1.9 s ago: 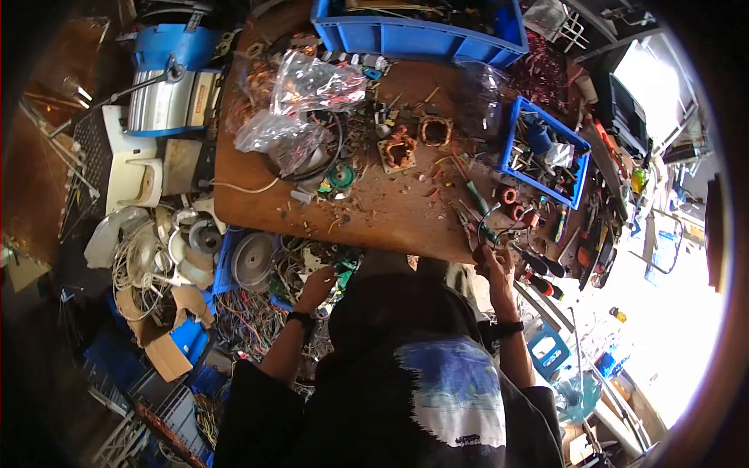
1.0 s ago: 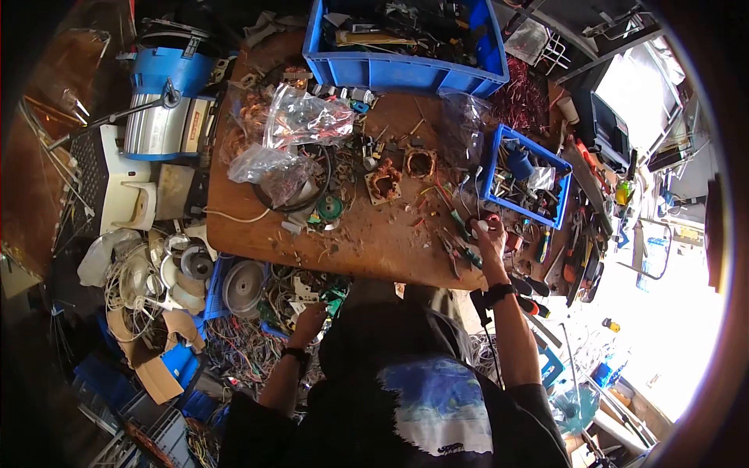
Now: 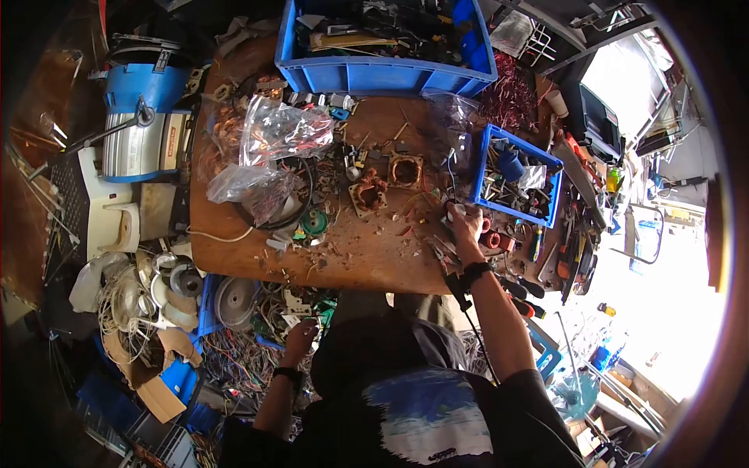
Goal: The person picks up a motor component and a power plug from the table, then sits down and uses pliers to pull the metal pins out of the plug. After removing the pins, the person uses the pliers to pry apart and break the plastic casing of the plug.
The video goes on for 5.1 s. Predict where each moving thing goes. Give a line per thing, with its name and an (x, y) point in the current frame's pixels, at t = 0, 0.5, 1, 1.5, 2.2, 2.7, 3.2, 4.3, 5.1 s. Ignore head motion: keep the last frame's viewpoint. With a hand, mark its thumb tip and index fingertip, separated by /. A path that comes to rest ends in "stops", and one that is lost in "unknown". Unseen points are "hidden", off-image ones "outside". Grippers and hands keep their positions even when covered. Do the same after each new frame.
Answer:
square motor stator with copper windings: (405, 171) (405, 171) (410, 170) (411, 168) (467, 258) (488, 295) (501, 314) (433, 293) (424, 227)
left hand: (316, 328)/(316, 323) (324, 295)/(324, 285) (418, 190)/(417, 153) (419, 182)/(416, 152) (485, 281)/(494, 238) (493, 323)/(497, 280) (497, 342)/(501, 313) (444, 310)/(428, 287) (330, 292)/(324, 281)
right hand: (449, 205)/(467, 207) (451, 203)/(466, 206) (470, 293)/(469, 288) (469, 299)/(466, 296) (487, 240)/(460, 230) (522, 265)/(480, 259) (543, 285)/(501, 282) (451, 292)/(429, 278) (413, 237)/(429, 211)

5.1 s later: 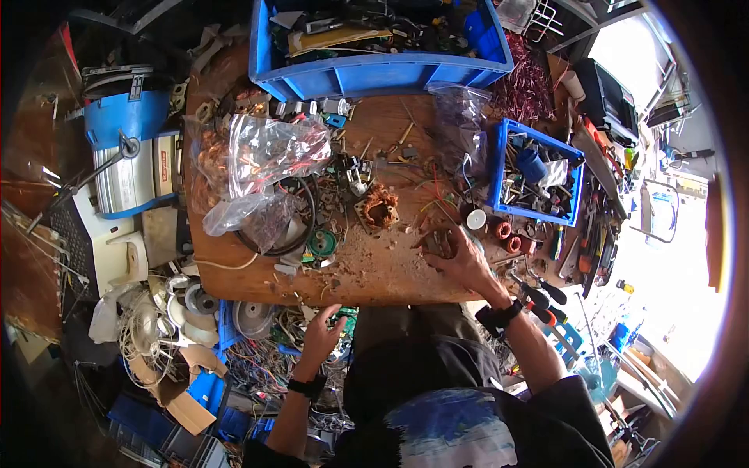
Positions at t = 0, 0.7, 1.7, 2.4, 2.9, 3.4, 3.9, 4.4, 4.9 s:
square motor stator with copper windings: (440, 243) (414, 175) (408, 161) stops
round black power plug with metal pins: (345, 164) (345, 164) (350, 160) (376, 223) (422, 288) (446, 314) (456, 320) (468, 315) (492, 293)
left hand: (346, 317)/(339, 304) (349, 354)/(347, 349) (353, 362)/(351, 356) (347, 307)/(347, 293) (418, 329)/(413, 317) (435, 336)/(438, 328) (444, 345)/(454, 333) (464, 346)/(466, 332) (488, 348)/(482, 334)
right hand: (429, 259)/(445, 226) (421, 193)/(416, 154) (351, 167)/(346, 149) (389, 234)/(382, 216) (452, 332)/(452, 295) (491, 367)/(502, 320) (500, 378)/(518, 335) (503, 373)/(523, 325) (529, 341)/(542, 301)

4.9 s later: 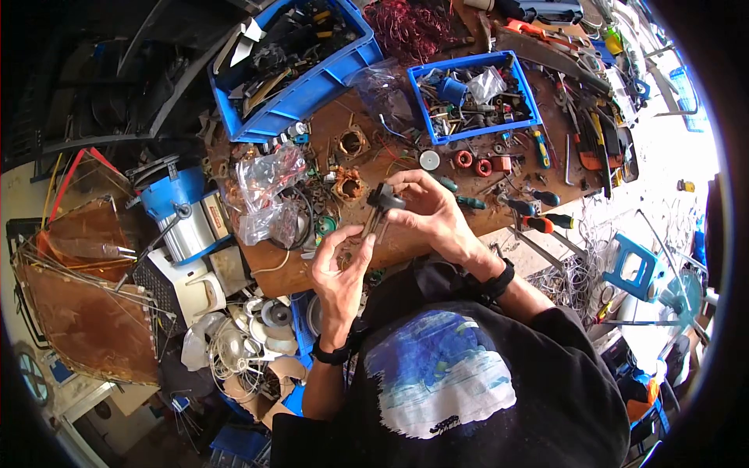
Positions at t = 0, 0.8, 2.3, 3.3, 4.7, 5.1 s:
round black power plug with metal pins: (385, 201) (379, 203) (447, 288) (459, 301) (469, 291) (469, 292)
left hand: (370, 240)/(360, 229) (364, 225)/(358, 239) (450, 299)/(444, 292) (445, 301)/(451, 299) (460, 296)/(458, 292) (460, 296)/(457, 293)
right hand: (391, 221)/(388, 183) (399, 192)/(380, 182) (458, 279)/(446, 277) (466, 303)/(462, 297) (477, 290)/(474, 286) (476, 291)/(473, 288)

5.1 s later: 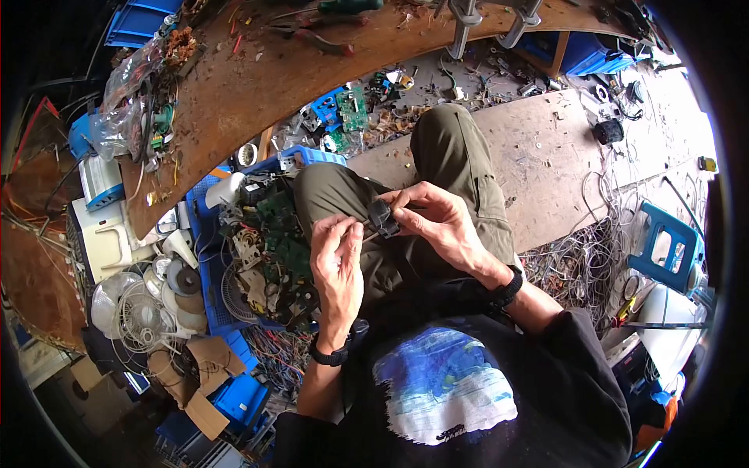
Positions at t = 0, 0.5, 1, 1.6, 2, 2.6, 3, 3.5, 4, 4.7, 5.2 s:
round black power plug with metal pins: (383, 218) (383, 218) (381, 218) (385, 212) (387, 209) (388, 209) (390, 213) (391, 210) (396, 207) (391, 227) (388, 231)
left hand: (359, 227)/(356, 221) (359, 227)/(355, 220) (343, 223)/(359, 220) (368, 233)/(369, 218) (362, 229)/(369, 219) (365, 233)/(368, 217) (366, 235)/(367, 218) (373, 233)/(371, 215) (383, 233)/(380, 217) (381, 246)/(381, 233) (380, 246)/(381, 231)
right hand: (401, 213)/(394, 207) (400, 214)/(394, 207) (401, 234)/(390, 195) (400, 231)/(396, 194) (400, 226)/(398, 194) (400, 230)/(402, 194) (403, 233)/(406, 198) (402, 227)/(397, 187) (405, 235)/(393, 178) (394, 254)/(385, 201) (392, 258)/(382, 205)

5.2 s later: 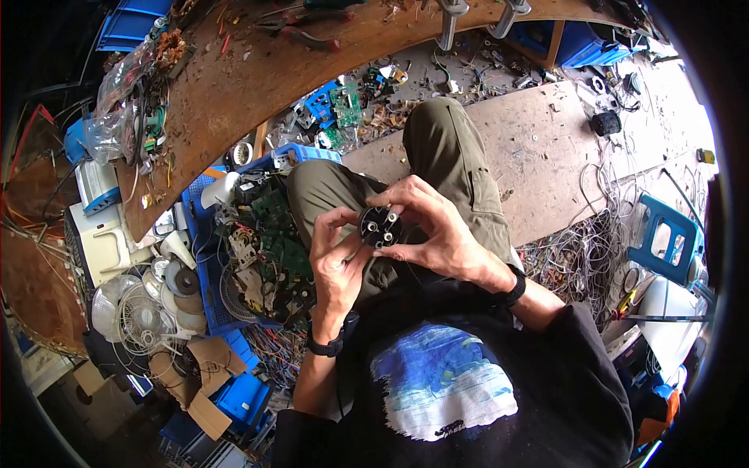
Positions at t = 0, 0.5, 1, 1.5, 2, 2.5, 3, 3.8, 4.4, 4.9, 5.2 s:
round black power plug with metal pins: (379, 227) (379, 229) (360, 208) (373, 201) (373, 207) (379, 219) (392, 228) (386, 227) (388, 235) (365, 240) (356, 237)
left hand: (373, 243)/(372, 227) (370, 242)/(372, 223) (366, 240)/(376, 230) (371, 226)/(372, 227) (388, 233)/(359, 193) (389, 237)/(374, 220) (398, 248)/(381, 242) (404, 244)/(393, 213) (390, 254)/(375, 217) (379, 257)/(349, 224) (376, 260)/(338, 220)
right hand: (383, 255)/(372, 202) (382, 256)/(371, 204) (387, 241)/(379, 209) (386, 232)/(386, 234) (392, 230)/(392, 225) (395, 230)/(388, 216) (394, 235)/(381, 212) (395, 238)/(396, 227) (386, 234)/(369, 219) (370, 245)/(354, 232) (371, 242)/(365, 232)

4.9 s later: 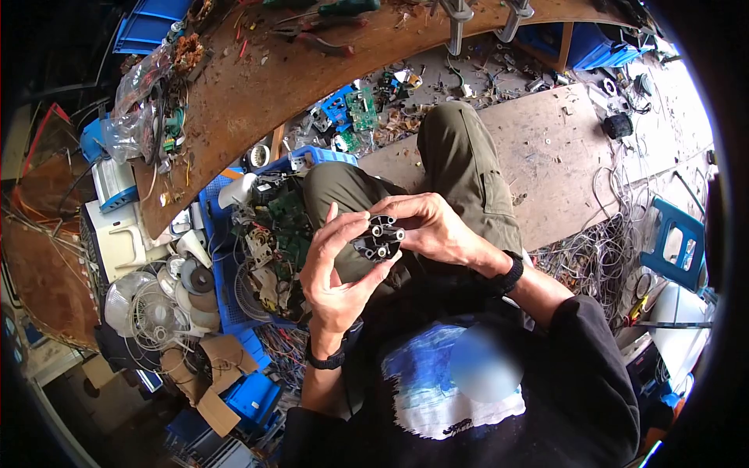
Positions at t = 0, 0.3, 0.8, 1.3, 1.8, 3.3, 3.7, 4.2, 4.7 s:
round black power plug with metal pins: (378, 238) (369, 235) (357, 228) (357, 221) (370, 232) (363, 220) (367, 223) (361, 230) (357, 237)
left hand: (391, 255)/(362, 220) (388, 257)/(351, 217) (374, 252)/(333, 206) (345, 223)/(351, 197) (350, 205)/(372, 214) (334, 203)/(373, 211) (351, 205)/(365, 206) (337, 216)/(365, 210) (322, 247)/(364, 213)
right hand: (383, 242)/(367, 230) (384, 240)/(378, 230) (382, 245)/(375, 232) (381, 250)/(375, 243) (377, 260)/(382, 247) (396, 217)/(392, 236) (389, 244)/(395, 240) (385, 260)/(389, 247) (388, 260)/(384, 246)

